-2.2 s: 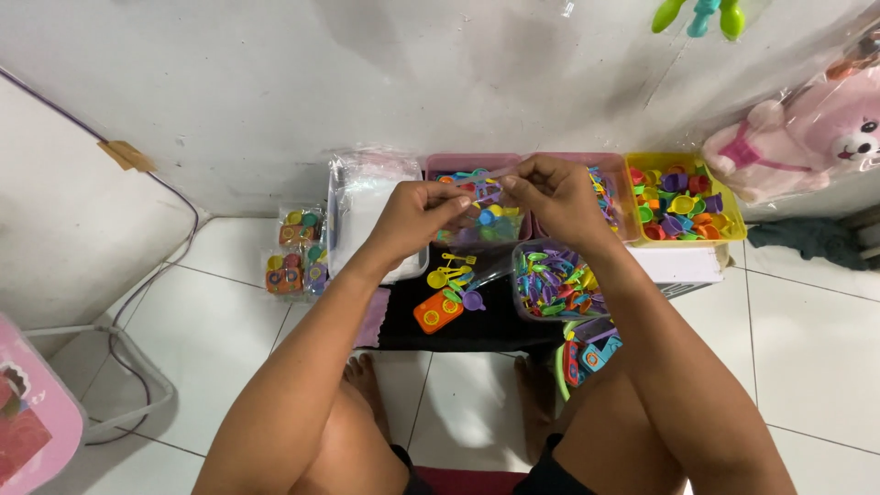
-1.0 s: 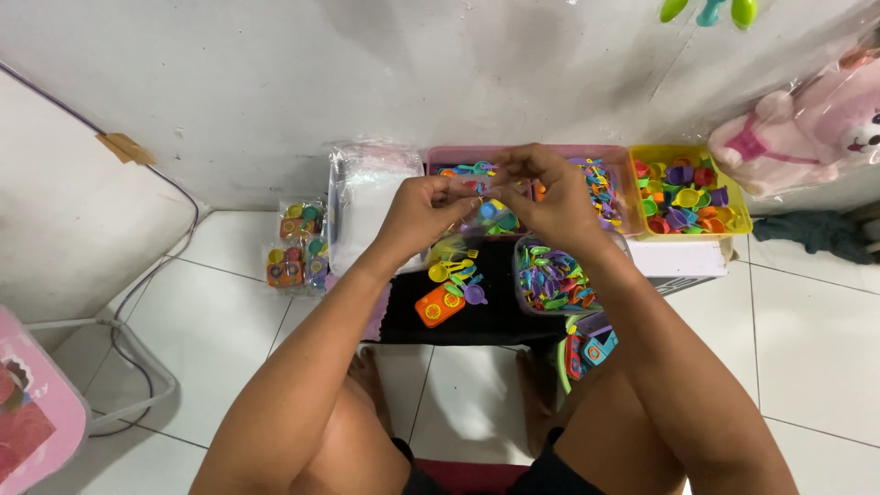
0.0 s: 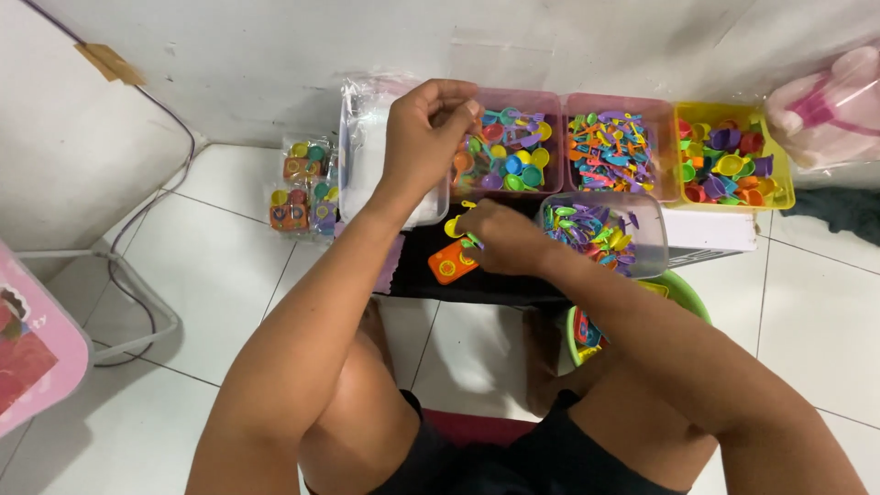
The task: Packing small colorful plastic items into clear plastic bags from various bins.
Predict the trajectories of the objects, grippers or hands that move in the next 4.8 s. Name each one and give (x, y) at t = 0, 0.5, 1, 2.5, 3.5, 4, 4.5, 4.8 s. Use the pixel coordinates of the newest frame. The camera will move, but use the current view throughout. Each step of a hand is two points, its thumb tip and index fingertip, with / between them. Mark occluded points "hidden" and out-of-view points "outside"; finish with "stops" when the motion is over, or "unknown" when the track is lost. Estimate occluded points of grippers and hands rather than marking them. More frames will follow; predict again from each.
clear plastic bag: (498, 110) (502, 121) (492, 118) (518, 194) (527, 187) (530, 185) (525, 176) (523, 182)
orange toy stove: (452, 261) (434, 256) (466, 234) (565, 130) (575, 112) (583, 104) (574, 109) (575, 115)
left hand: (476, 106)/(479, 94) (483, 119)/(484, 104) (476, 109)/(468, 89) (536, 164)/(534, 155) (551, 158)/(545, 140) (543, 164)/(535, 140) (534, 156)/(531, 140) (532, 148)/(538, 137)
right hand: (467, 254)/(456, 231) (441, 270)/(421, 242) (458, 240)/(473, 224) (566, 116)/(561, 96) (572, 106)/(594, 76) (577, 103)/(600, 74) (585, 108)/(606, 97) (590, 106)/(601, 91)

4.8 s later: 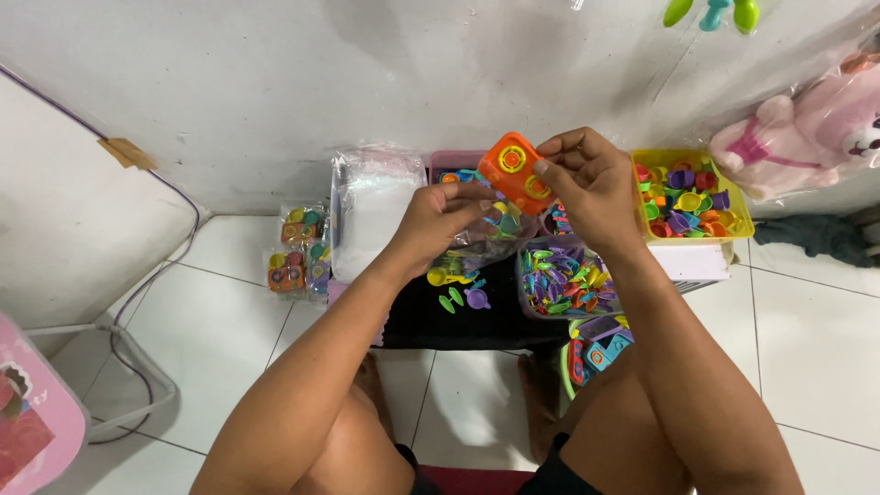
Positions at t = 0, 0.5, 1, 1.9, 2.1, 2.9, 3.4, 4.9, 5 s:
clear plastic bag: (488, 231) (488, 233) (488, 238) (495, 229) (496, 239) (488, 272) (495, 254) stops
orange toy stove: (520, 173) (537, 164) (526, 178) (508, 178) (514, 170) (516, 184) (508, 190) (482, 157) (480, 161)
left hand: (493, 202)/(498, 192) (492, 191)/(502, 191) (498, 198)/(505, 198) (480, 177)/(484, 183) (489, 187)/(488, 183) (501, 218)/(494, 188) (507, 218)/(496, 191) (465, 163)/(450, 128) (467, 165)/(455, 130)
right hand: (537, 164)/(544, 151) (556, 155)/(561, 142) (541, 167)/(543, 154) (504, 210)/(507, 154) (515, 189)/(523, 142) (520, 172)/(518, 149) (529, 165)/(522, 158) (514, 167)/(525, 163) (514, 169)/(523, 164)

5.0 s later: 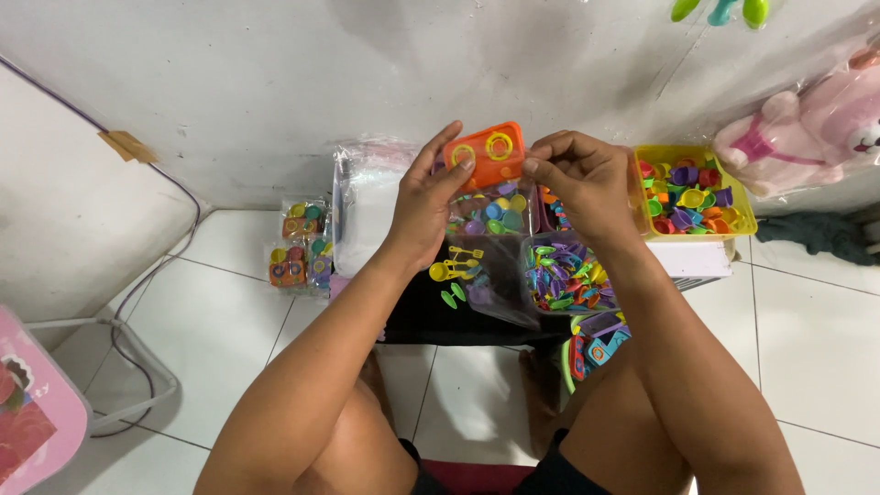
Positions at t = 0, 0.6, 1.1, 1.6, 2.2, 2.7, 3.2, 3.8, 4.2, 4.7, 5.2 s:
clear plastic bag: (495, 247) (520, 238) (518, 232) (510, 236) (491, 231) (475, 246) (470, 261) (474, 252) (476, 250) (480, 248) (489, 247)
orange toy stove: (484, 155) (476, 157) (475, 158) (492, 174) (503, 179) (498, 175) (502, 181) (502, 162) (504, 170) (505, 179) (506, 190)
left hand: (471, 159)/(458, 124) (467, 157)/(457, 134) (456, 148)/(458, 133) (478, 162)/(479, 144) (503, 196)/(492, 168) (503, 200)/(489, 171) (505, 213)/(490, 181) (506, 214)/(495, 186) (508, 208)/(494, 183) (514, 210)/(499, 189) (514, 213)/(502, 190)
right hand: (518, 163)/(527, 158) (516, 172)/(524, 155) (524, 161)/(530, 154) (515, 166)/(522, 141) (531, 158)/(538, 147) (519, 173)/(530, 154) (518, 175)/(541, 166) (527, 165)/(537, 153) (522, 170)/(534, 164) (520, 179)/(533, 175) (507, 187)/(520, 179)

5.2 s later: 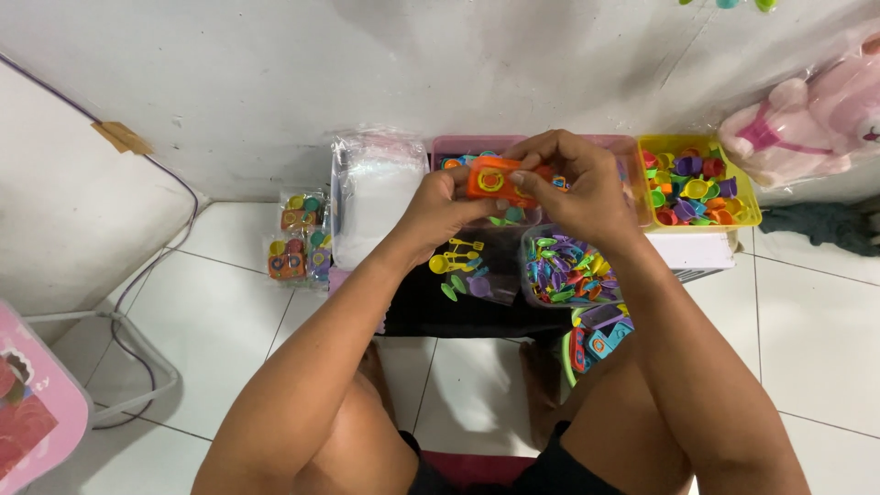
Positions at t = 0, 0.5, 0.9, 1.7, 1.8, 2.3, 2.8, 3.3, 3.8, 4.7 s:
clear plastic bag: (490, 239) (503, 228) (504, 200) (516, 184) (517, 181) (518, 171) (515, 169) (514, 169) (520, 148) (497, 123)
orange toy stove: (507, 182) (513, 191) (507, 185) (517, 192) (519, 192) (512, 209) (510, 214) (508, 213) (504, 213) (493, 191)
left hand: (515, 205)/(504, 181) (517, 224)/(512, 195) (517, 216)/(510, 194) (516, 228)/(510, 195) (516, 230)/(512, 195) (515, 227)/(514, 204) (511, 230)/(509, 200) (507, 216)/(507, 199) (497, 199)/(500, 194) (477, 172)/(482, 169)
right hand: (509, 178)/(522, 170) (530, 154)/(540, 146) (527, 152)/(563, 102) (536, 131)/(535, 135) (542, 126)/(538, 138) (543, 129)/(540, 135) (547, 130)/(539, 139) (553, 126)/(538, 139) (542, 139)/(535, 118) (505, 167)/(508, 167)

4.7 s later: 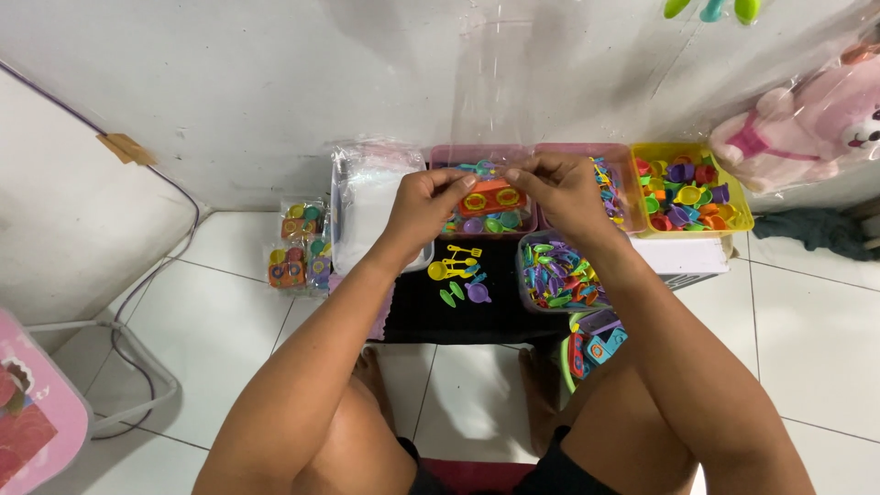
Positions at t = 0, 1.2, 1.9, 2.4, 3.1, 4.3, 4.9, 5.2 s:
clear plastic bag: (492, 131) (491, 132) (486, 194) (490, 170) (478, 165) (475, 189) (467, 218) (450, 182)
orange toy stove: (490, 197) (486, 196) (487, 222) (493, 201) (478, 189) (493, 249) (465, 269) (433, 234)
left hand: (473, 178)/(479, 176) (475, 176)/(472, 171) (474, 191)/(477, 198) (466, 174)/(463, 169) (456, 157)/(452, 147) (508, 188)/(495, 152) (461, 168)/(463, 160) (432, 153)/(437, 147)
right hand: (501, 173)/(503, 173) (503, 163)/(516, 172) (509, 185)/(515, 184) (514, 165)/(523, 155) (499, 162)/(505, 140) (469, 192)/(469, 157) (487, 170)/(477, 177) (527, 139)/(495, 160)

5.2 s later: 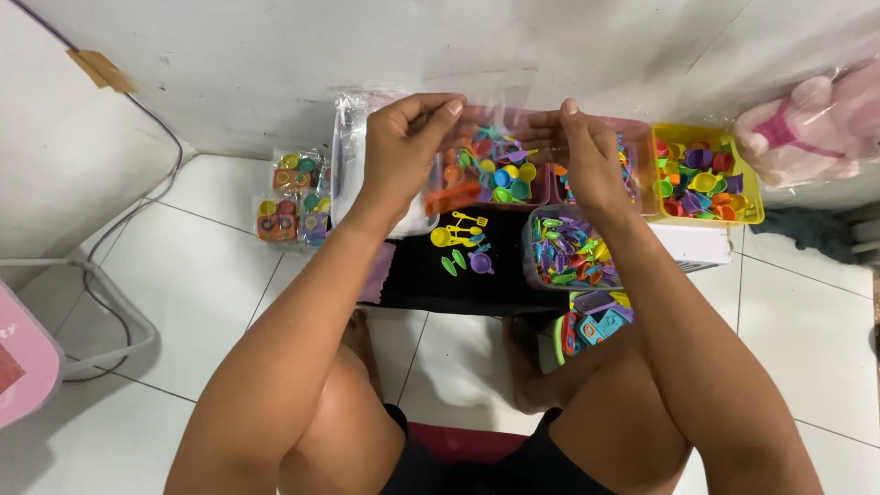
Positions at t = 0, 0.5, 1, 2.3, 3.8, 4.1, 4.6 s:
clear plastic bag: (478, 142) (441, 130) (461, 123) (495, 162) (505, 169) (501, 152) (496, 126)
orange toy stove: (454, 198) (424, 195) (438, 168) (463, 211) (487, 221) (478, 203) (482, 210)
pair of small green toy pieces: (454, 263) (454, 263) hidden (554, 113) (517, 160) (510, 167) (501, 177)
left hand: (463, 106)/(469, 99) (414, 94)/(428, 85) (437, 101)/(448, 88) (483, 135)/(490, 121) (497, 137)/(507, 125) (492, 113)/(502, 99) (493, 180)/(486, 148)
right hand: (567, 102)/(526, 123) (474, 249)/(470, 245) (444, 258)/(442, 259) (561, 132)/(576, 117) (531, 158)/(581, 67) (485, 210)/(481, 175) (486, 198)/(481, 184)

